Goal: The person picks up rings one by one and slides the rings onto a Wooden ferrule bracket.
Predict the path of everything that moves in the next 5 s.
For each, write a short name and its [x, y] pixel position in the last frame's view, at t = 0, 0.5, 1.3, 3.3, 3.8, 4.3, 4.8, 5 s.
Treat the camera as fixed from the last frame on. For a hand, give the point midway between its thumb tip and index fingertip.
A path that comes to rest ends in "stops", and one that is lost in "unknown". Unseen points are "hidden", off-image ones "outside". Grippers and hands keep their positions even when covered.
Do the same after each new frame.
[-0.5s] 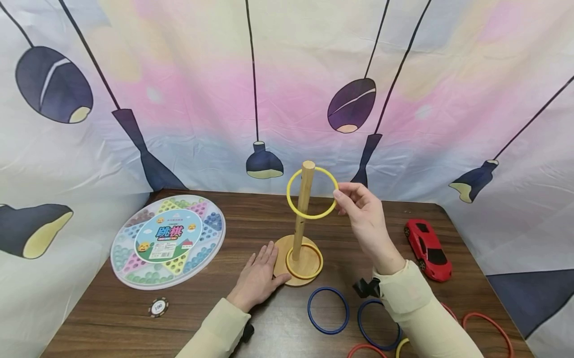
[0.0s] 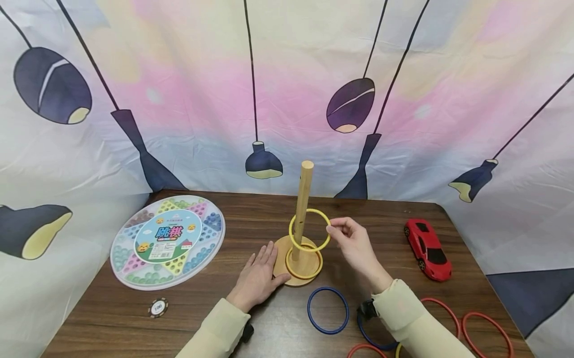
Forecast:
yellow plastic ring: [309, 231] [307, 254] [304, 262] stops
right hand: [320, 227] [317, 246] [314, 257] [452, 308] [452, 310] [460, 313] stops

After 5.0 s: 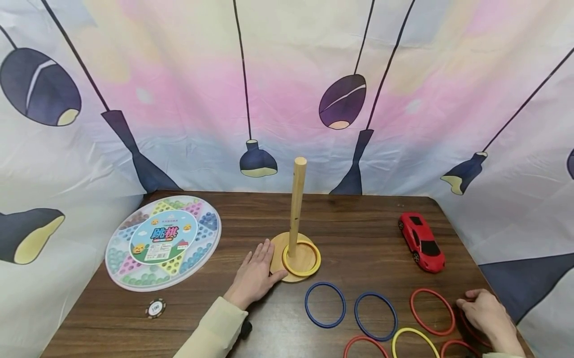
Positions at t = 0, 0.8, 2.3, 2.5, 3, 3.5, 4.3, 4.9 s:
red plastic ring: [481, 324] [484, 303] [416, 241] [398, 235] [379, 215] [364, 196] [341, 183] [324, 180]
right hand: [457, 304] [477, 292] [430, 248] [410, 243] [395, 224] [379, 209] [355, 195] [339, 193]

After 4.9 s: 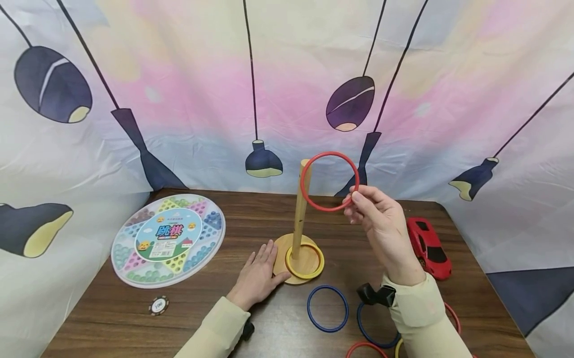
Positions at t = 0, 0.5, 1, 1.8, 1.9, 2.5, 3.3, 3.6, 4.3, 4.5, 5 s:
red plastic ring: [330, 182] [319, 181] [312, 186] [305, 220] [305, 223] [308, 236] [308, 242] [306, 245] [307, 249] stops
right hand: [345, 196] [335, 192] [328, 195] [318, 222] [318, 224] [318, 235] [318, 241] [317, 243] [317, 247] stops

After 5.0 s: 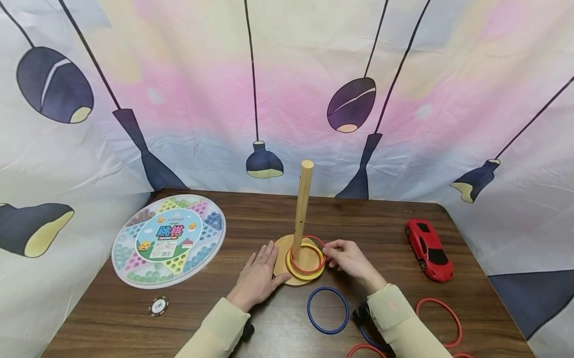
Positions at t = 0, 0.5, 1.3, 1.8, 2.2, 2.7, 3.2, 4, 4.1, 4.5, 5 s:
blue plastic ring: [379, 325] [379, 325] [379, 325] [379, 325] [379, 325] [380, 326] [378, 324] [369, 320] [368, 318] [361, 306] [350, 277]
right hand: [316, 250] [315, 253] [331, 277] [344, 302] [351, 307] [354, 308] [356, 305] [357, 299] [357, 297] [356, 286] [353, 261]

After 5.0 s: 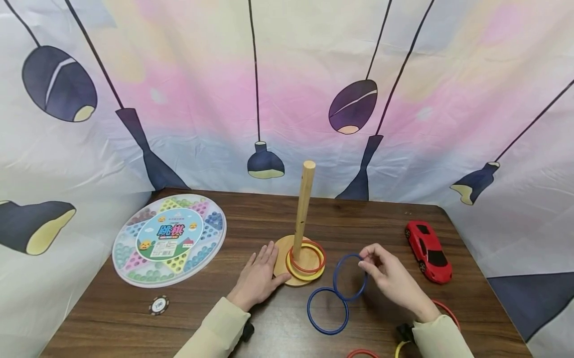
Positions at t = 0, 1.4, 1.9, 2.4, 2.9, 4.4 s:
blue plastic ring: [351, 277] [312, 206] [311, 186] [306, 183] [301, 195] [307, 250]
right hand: [353, 262] [328, 204] [326, 190] [321, 188] [316, 198] [315, 244]

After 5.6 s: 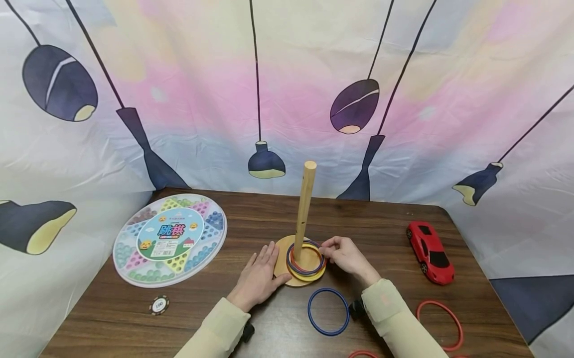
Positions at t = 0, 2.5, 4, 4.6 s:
red plastic ring: [439, 325] [439, 326] [432, 326] [425, 312]
right hand: [314, 250] [442, 320] [444, 326] [436, 307]

